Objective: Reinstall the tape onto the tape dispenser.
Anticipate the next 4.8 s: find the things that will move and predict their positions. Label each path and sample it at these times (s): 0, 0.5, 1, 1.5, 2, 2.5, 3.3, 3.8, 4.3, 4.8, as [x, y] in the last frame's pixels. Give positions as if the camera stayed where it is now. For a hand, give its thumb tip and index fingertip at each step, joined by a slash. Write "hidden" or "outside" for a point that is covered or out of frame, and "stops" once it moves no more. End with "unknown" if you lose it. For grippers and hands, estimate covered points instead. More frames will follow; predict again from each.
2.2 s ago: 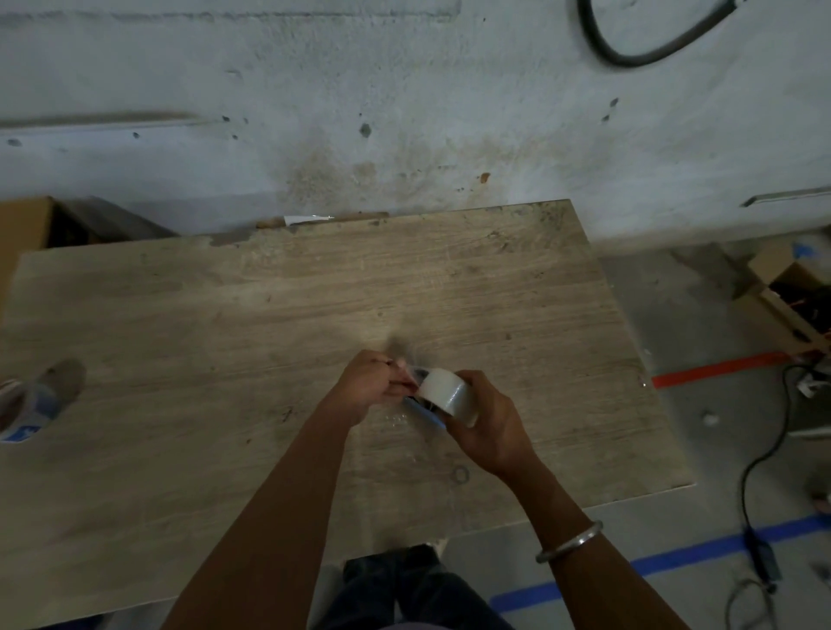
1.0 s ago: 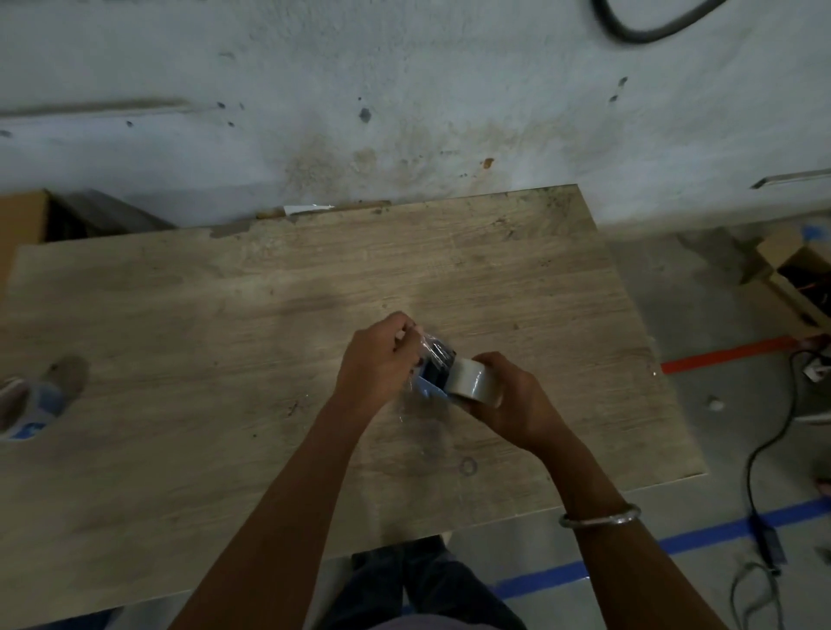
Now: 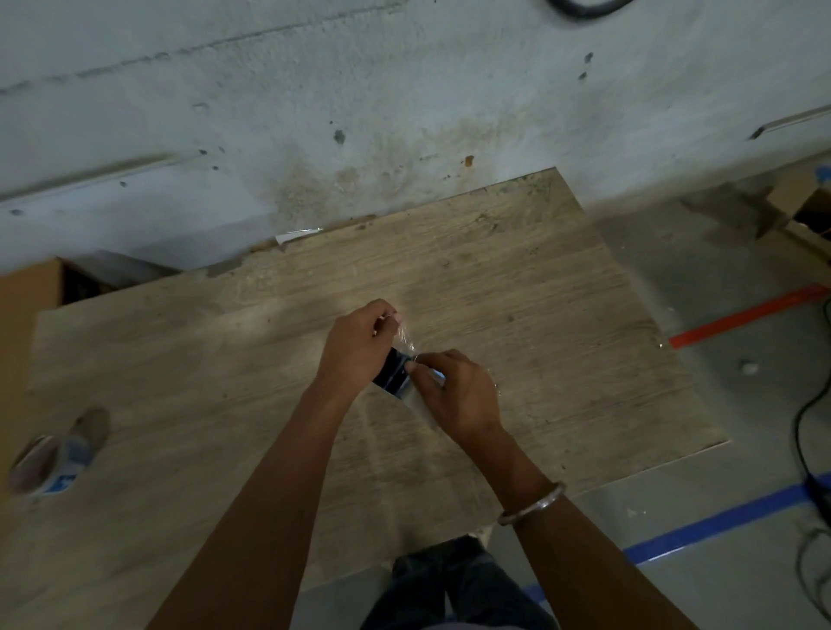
clear packing tape roll: [425, 396] [424, 397] [420, 402] [418, 413] [414, 412] [416, 410] [419, 408] [416, 413] [408, 414] [417, 416]
blue and black tape dispenser: [396, 374] [402, 374] [399, 380] [406, 387] [400, 388] [396, 388] [390, 392] [393, 398] [393, 385] [403, 388]
left hand: [396, 314]/[400, 326] [414, 311]/[413, 319] [424, 310]/[419, 319] [427, 321]/[430, 319] [405, 328]/[410, 326] [406, 336]/[409, 334] [401, 355]/[410, 353] [401, 362]/[400, 360] [384, 359]/[383, 365] [397, 360]/[396, 368]
right hand: [415, 363]/[414, 357] [423, 360]/[428, 367] [414, 366]/[421, 372] [421, 369]/[428, 378] [418, 375]/[421, 375] [420, 379]/[421, 379] [415, 374]/[416, 376] [408, 375]/[415, 376] [401, 377]/[408, 380] [412, 382]/[418, 381]

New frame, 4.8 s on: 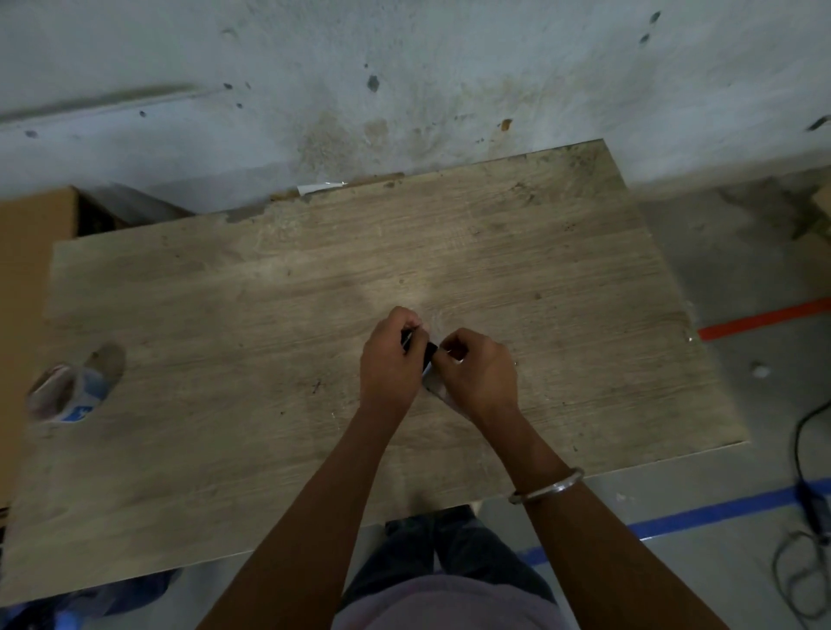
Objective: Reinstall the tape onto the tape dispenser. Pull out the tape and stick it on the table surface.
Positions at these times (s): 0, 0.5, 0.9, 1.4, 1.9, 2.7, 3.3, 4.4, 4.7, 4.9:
clear packing tape roll: [438, 384] [442, 387] [443, 374] [423, 357] [425, 349] [414, 351] [413, 377] [411, 357] stops
blue and black tape dispenser: [426, 356] [427, 354] [418, 345] [393, 341] [387, 340] [376, 344] [377, 359] [384, 343] stops
crumpled strip of clear tape: hidden hidden hidden [375, 301] [364, 297] [364, 302] [381, 301] [372, 321] stops
left hand: [423, 327]/[421, 335] [423, 329]/[423, 337] [417, 321]/[416, 329] [376, 310]/[375, 321] [366, 307]/[366, 315] [363, 313]/[364, 317] [382, 317]/[379, 322] [361, 319]/[364, 321] stops
right hand: [436, 350]/[441, 350] [440, 350]/[448, 347] [436, 347]/[435, 346] [418, 346]/[420, 339] [422, 341]/[421, 336] [407, 341]/[401, 334] [387, 335]/[391, 338] [400, 325]/[402, 324] [400, 328]/[398, 326] [404, 331]/[398, 330]

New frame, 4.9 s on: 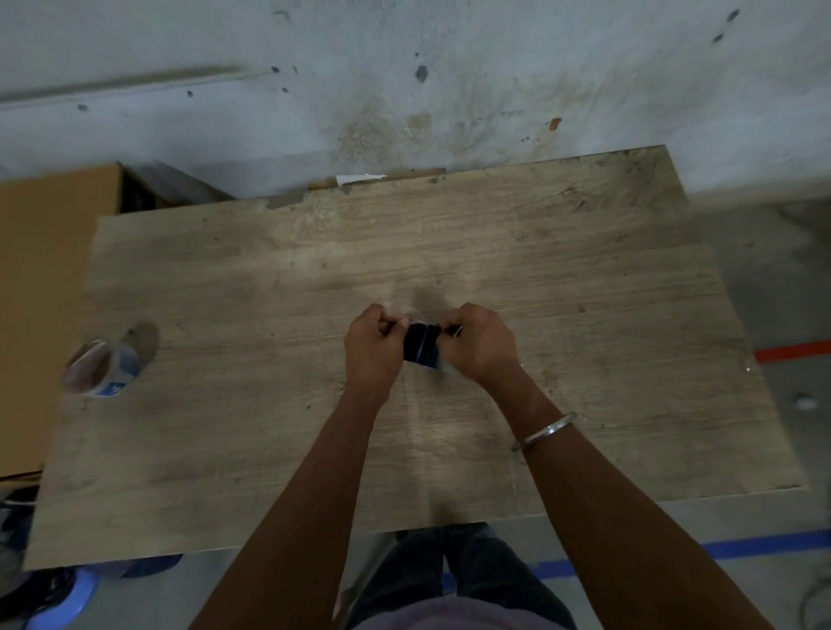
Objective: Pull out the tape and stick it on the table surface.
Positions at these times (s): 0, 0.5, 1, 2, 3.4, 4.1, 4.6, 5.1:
clear packing tape roll: [448, 364] [455, 367] [465, 370] [466, 368] [468, 371] [468, 373] [463, 370] [469, 374]
blue and black tape dispenser: [422, 346] [422, 350] [419, 358] [439, 336] [452, 380] [442, 380] [439, 382] [453, 392]
crumpled strip of clear tape: [413, 321] [403, 325] [388, 338] hidden [543, 294] stops
left hand: [401, 324]/[402, 327] [402, 338]/[401, 331] [395, 348]/[408, 338] [392, 349]/[393, 337] [479, 364]/[468, 341] [455, 368]/[457, 355] [462, 378]/[460, 358] [460, 368]/[468, 363]
right hand: [442, 336]/[435, 334] [443, 340]/[434, 336] [439, 350]/[433, 342] [456, 334]/[464, 344] [473, 347]/[465, 347] [484, 349]/[474, 362] [470, 354]/[467, 361] [483, 359]/[469, 358]

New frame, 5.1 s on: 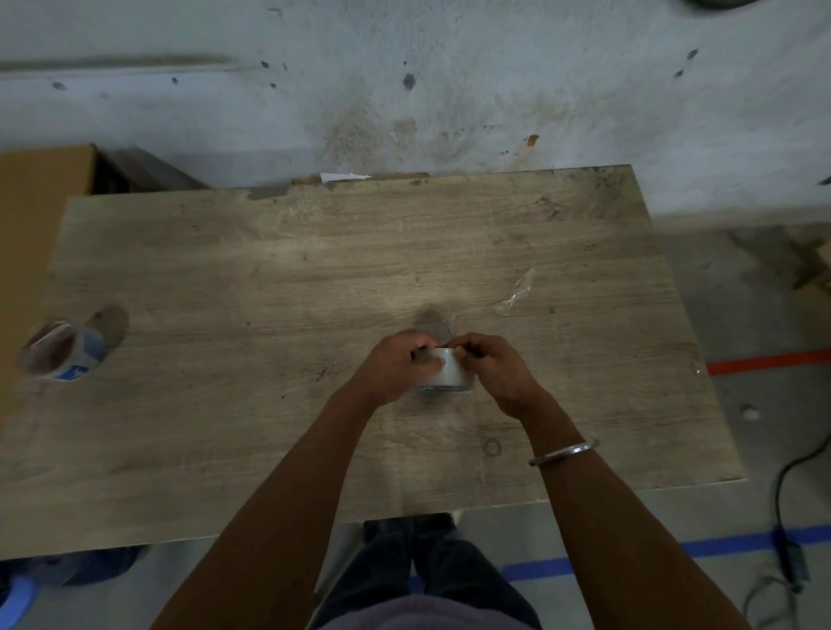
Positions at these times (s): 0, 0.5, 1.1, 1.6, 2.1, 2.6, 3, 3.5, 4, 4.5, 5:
clear packing tape roll: [444, 366] [444, 368] [446, 369] [444, 369] [445, 379] [443, 385] [440, 387] [440, 391] [436, 377] [443, 384] [443, 384]
blue and black tape dispenser: [427, 383] [431, 384] [432, 389] [429, 387] [428, 392] [423, 397] [425, 400] [424, 406] [412, 344] stops
left hand: [435, 359]/[444, 355] [432, 355]/[443, 351] [437, 354]/[444, 351] [431, 348]/[443, 350] [434, 359]/[445, 356] [431, 363]/[442, 365] [429, 360]/[441, 363] [427, 368]/[441, 369] [434, 367]/[424, 342] stops
right hand: [458, 352]/[445, 351] [457, 354]/[445, 354] [459, 354]/[447, 355] [457, 354]/[448, 356] [451, 365]/[448, 369] [444, 369]/[443, 370] [444, 373]/[444, 368] [443, 378]/[441, 373] [445, 371]/[442, 371] stops

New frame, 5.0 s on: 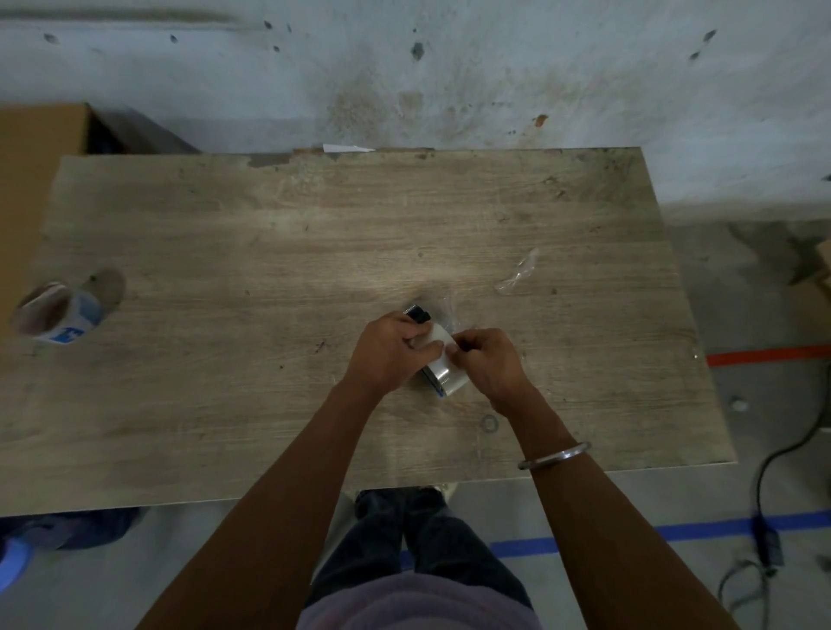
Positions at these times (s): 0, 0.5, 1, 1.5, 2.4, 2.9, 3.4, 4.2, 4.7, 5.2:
blue and black tape dispenser: [418, 318] [419, 318] [419, 320] [417, 315] [418, 332] [418, 341] hidden hidden [402, 312] [402, 308]
left hand: [437, 345]/[428, 323] [426, 336]/[430, 326] [444, 335]/[444, 320] [439, 331]/[432, 339] [440, 344]/[430, 344] [437, 342]/[438, 345] [430, 340]/[432, 350] [428, 334]/[431, 344] [420, 332]/[423, 337] [416, 326]/[417, 329]
right hand: [451, 346]/[442, 345] [451, 347]/[443, 344] [443, 349]/[438, 347] [444, 355]/[437, 352] [452, 364]/[441, 360] [450, 353]/[437, 352] [450, 345]/[439, 344] [449, 345]/[439, 341] [432, 343]/[428, 340] [429, 347]/[426, 343]

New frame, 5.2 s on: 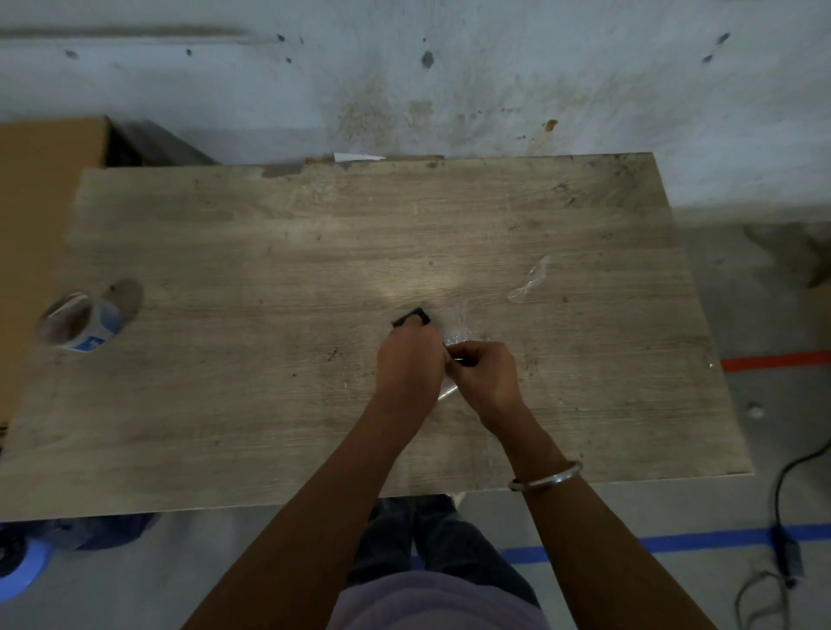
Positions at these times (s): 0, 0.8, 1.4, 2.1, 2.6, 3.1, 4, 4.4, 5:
clear packing tape roll: [448, 377] [448, 369] [452, 363] [449, 365] [447, 366] [444, 366] [442, 391] [445, 395] [432, 392]
blue and black tape dispenser: [413, 318] [428, 318] [443, 382] [443, 386] [441, 388] [436, 387] [421, 327] [415, 323] [418, 321]
left hand: [427, 337]/[429, 339] [439, 346]/[439, 330] [445, 352]/[448, 339] [438, 342]/[436, 358] [434, 340]/[436, 360] [418, 341]/[430, 334] [429, 353]/[428, 353] [438, 346]/[440, 344] [440, 354]/[426, 355]
right hand: [440, 357]/[438, 353] [455, 349]/[446, 345] [457, 351]/[445, 343] [451, 353]/[447, 344] [453, 352]/[448, 345] [454, 356]/[452, 347] [438, 378]/[430, 370] [440, 386]/[430, 378] [441, 378]/[428, 366]

